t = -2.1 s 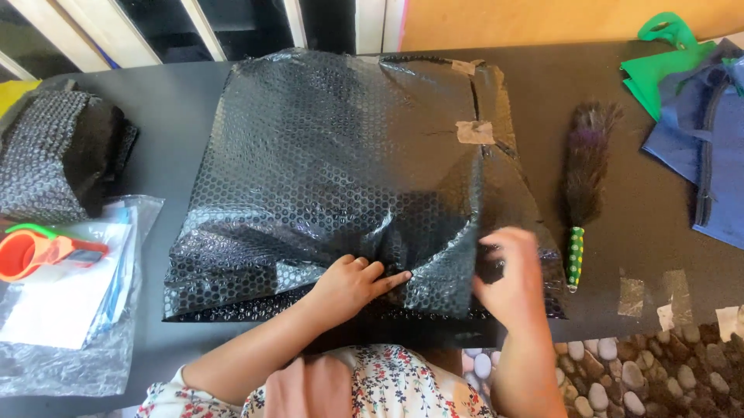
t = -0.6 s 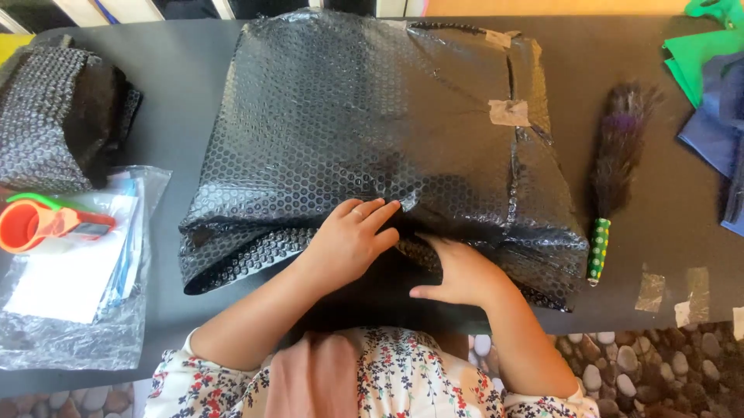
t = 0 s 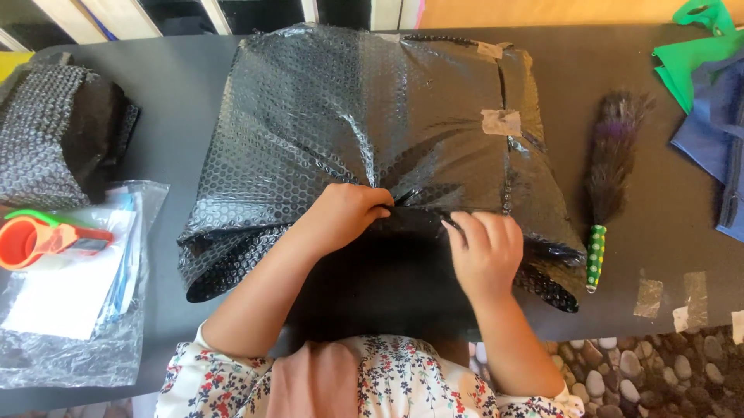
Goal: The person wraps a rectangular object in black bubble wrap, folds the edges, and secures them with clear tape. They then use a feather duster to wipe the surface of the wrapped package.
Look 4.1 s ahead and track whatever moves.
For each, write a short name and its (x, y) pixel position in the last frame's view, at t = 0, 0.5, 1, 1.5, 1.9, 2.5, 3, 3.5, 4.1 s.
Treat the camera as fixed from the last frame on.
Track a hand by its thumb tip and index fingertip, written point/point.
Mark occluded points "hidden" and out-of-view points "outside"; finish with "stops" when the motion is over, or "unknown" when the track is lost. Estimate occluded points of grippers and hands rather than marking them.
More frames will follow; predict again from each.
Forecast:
black bubble-wrapped package: (378, 157) (381, 152) (386, 151) (388, 149) (383, 146) (389, 142) (388, 144) (412, 140) (413, 140)
left hand: (385, 210)/(392, 202) (385, 207)/(385, 190) (391, 246)/(393, 215) (391, 239)/(392, 214) (388, 241)/(390, 215) (386, 239)/(390, 215) (384, 237)/(375, 215) (378, 239)/(364, 218) (373, 239)/(360, 216)
right hand: (448, 220)/(455, 215) (390, 238)/(399, 201) (402, 238)/(404, 215) (498, 238)/(518, 214) (464, 224)/(506, 187) (458, 235)/(480, 202) (708, 322)/(739, 333) outside outside

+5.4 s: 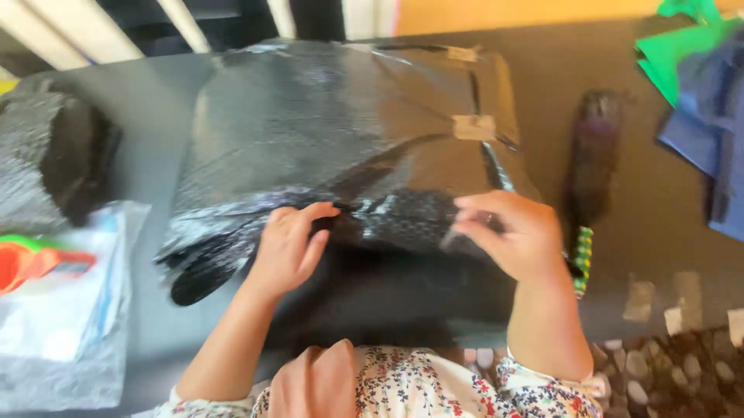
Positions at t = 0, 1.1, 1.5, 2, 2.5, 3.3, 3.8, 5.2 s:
black bubble-wrapped package: (355, 151) (330, 156) (344, 152) (350, 157) (355, 157) (352, 154) (356, 149) hidden
piece of clear tape: (453, 235) (355, 223) (354, 223) (378, 221) (403, 218) stops
left hand: (324, 232)/(333, 206) (332, 238)/(327, 217) (180, 223)/(148, 202) (214, 261)/(210, 232) (240, 313)/(218, 292) (282, 291)/(287, 271) (262, 270)/(257, 271) unknown
right hand: (457, 222)/(461, 201) (346, 227)/(354, 188) (345, 223)/(356, 186) (373, 210)/(379, 182) (288, 292)/(282, 295) (274, 318)/(276, 320) (279, 250)/(279, 249) outside

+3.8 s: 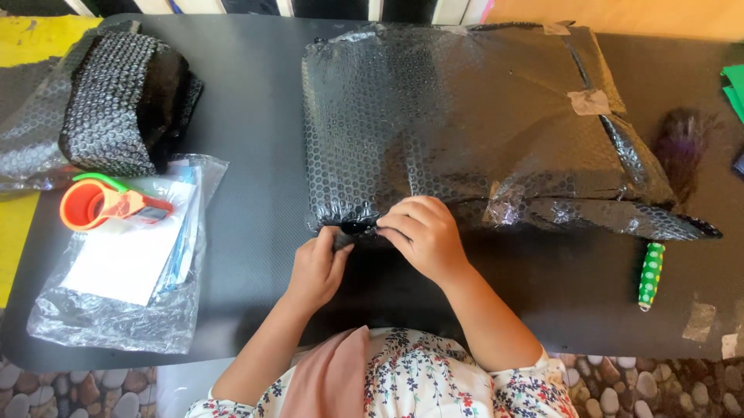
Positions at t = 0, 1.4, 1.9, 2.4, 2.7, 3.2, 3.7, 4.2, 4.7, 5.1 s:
black bubble-wrapped package: (471, 134) hidden hidden (430, 140) (472, 148) (472, 148) (457, 143) (456, 148) (436, 140) (442, 150)
piece of clear tape: hidden outside outside outside (588, 254) (348, 233) (342, 234) (354, 231) (301, 177) (262, 136)
right hand: (380, 224)/(381, 223) outside outside outside (613, 250)/(629, 241) (353, 234)/(348, 220) (346, 240)/(341, 222) (364, 263)/(390, 193) (580, 301)/(661, 251) (574, 352)/(539, 329)

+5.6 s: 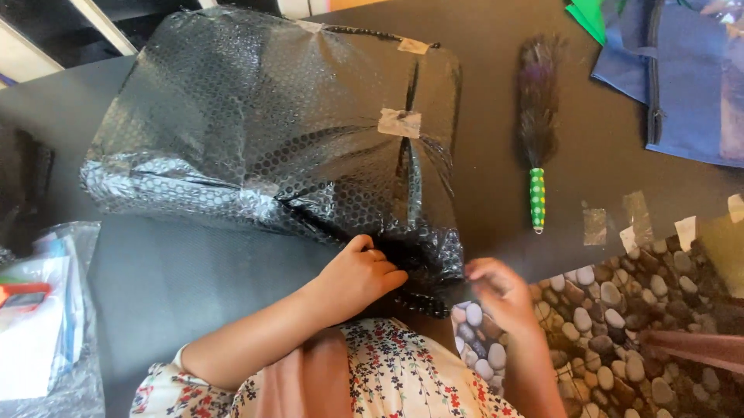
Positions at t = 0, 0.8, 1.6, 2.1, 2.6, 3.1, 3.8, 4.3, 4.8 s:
black bubble-wrapped package: (291, 139) (297, 130) (302, 124) (360, 122) (381, 117) (293, 130) (273, 128) (273, 138) (280, 135)
piece of clear tape: (686, 232) (686, 232) (686, 232) (686, 232) (698, 227) (484, 212) (399, 211) (384, 216) (381, 210)
left hand: (395, 275)/(393, 280) (416, 269)/(411, 271) (440, 260)/(445, 250) (425, 265)/(421, 229) (456, 265)/(432, 229) (453, 285)/(456, 230) (444, 285)/(443, 242) (186, 194)/(182, 187) (105, 186)/(88, 172)
right hand: (473, 286)/(474, 278) (395, 278)/(392, 257) (424, 228)/(444, 225) (644, 226)/(658, 222) (690, 238)/(694, 239) (487, 214)/(501, 208) (402, 223)/(402, 210) (402, 233)/(398, 205) (393, 224)/(403, 199)

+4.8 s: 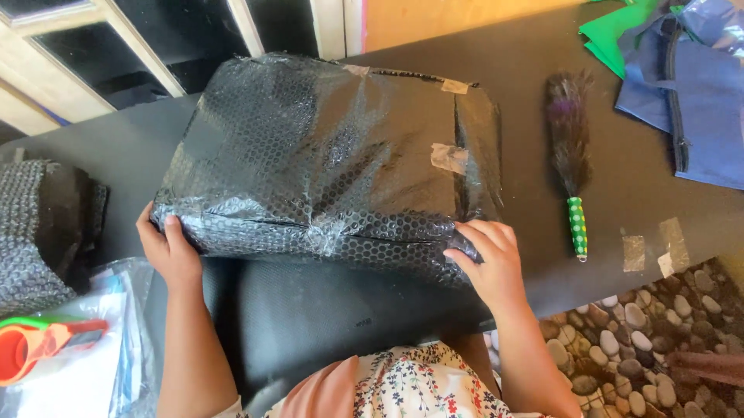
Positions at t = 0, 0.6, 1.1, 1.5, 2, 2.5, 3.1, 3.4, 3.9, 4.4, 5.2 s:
black bubble-wrapped package: (337, 168) (333, 173) (334, 184) (333, 180) (334, 184) (319, 182) (324, 178) (326, 185) (338, 176) (323, 182) (319, 187)
feather duster with green handle: (571, 163) (571, 163) (564, 142) (428, 62) (438, 77) (332, 121) (294, 132) (301, 171) (304, 220) (327, 188) (389, 178)
piece of clear tape: (463, 242) (476, 220) stops
left hand: (168, 219)/(153, 206) (174, 254)/(159, 247) (186, 319)/(178, 302) (184, 307)/(180, 296) (186, 304)/(180, 292) (190, 311)/(160, 279) (206, 304)/(172, 273) (206, 305)/(174, 273) (205, 299)/(215, 301) (189, 311)/(168, 278) (186, 312)/(165, 280)
right hand: (447, 251)/(457, 227) (528, 235)/(536, 204) (547, 194)/(577, 174) (453, 156)/(458, 134) (456, 142)/(450, 127) (419, 198)/(396, 141) (389, 165)/(376, 132) (394, 154)/(389, 141) (395, 169)/(388, 163) (447, 187)/(440, 174) (493, 204)/(488, 191)

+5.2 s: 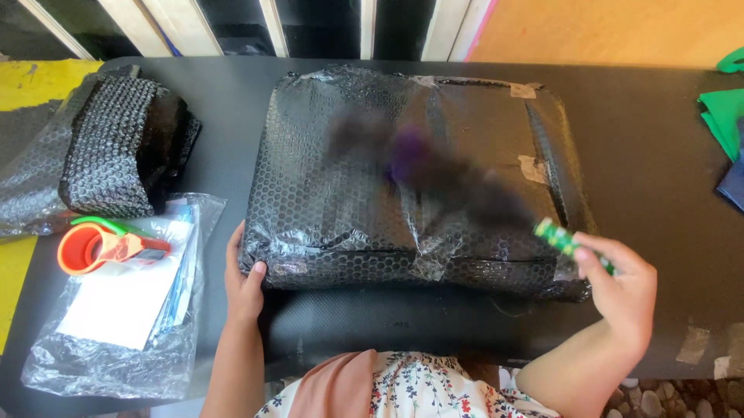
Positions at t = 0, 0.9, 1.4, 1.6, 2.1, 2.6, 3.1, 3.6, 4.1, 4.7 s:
black bubble-wrapped package: (409, 182) (420, 183) (422, 187) (421, 190) (423, 190) (422, 189) (435, 196) (427, 193) (426, 193) (419, 194)
feather duster with green handle: (471, 192) (553, 165) (602, 185) (521, 206) (606, 186) (610, 186) (455, 97) (542, 100) (559, 112) (534, 122)
left hand: (261, 262)/(244, 225) (261, 262)/(245, 226) (258, 263)/(242, 226) (257, 263)/(241, 226) (259, 262)/(244, 226) (261, 262)/(244, 226) (258, 273)/(259, 238) (260, 271)/(261, 239) (260, 271)/(260, 237) (263, 271)/(260, 231)
right hand: (580, 251)/(579, 236) (622, 259)/(627, 243) (658, 276)/(658, 265) (631, 295)/(630, 276) (660, 283)/(663, 270) (663, 272)/(667, 261) (514, 149)/(514, 138) (568, 137)/(572, 132) (559, 142)/(563, 136) (550, 161)/(557, 155)

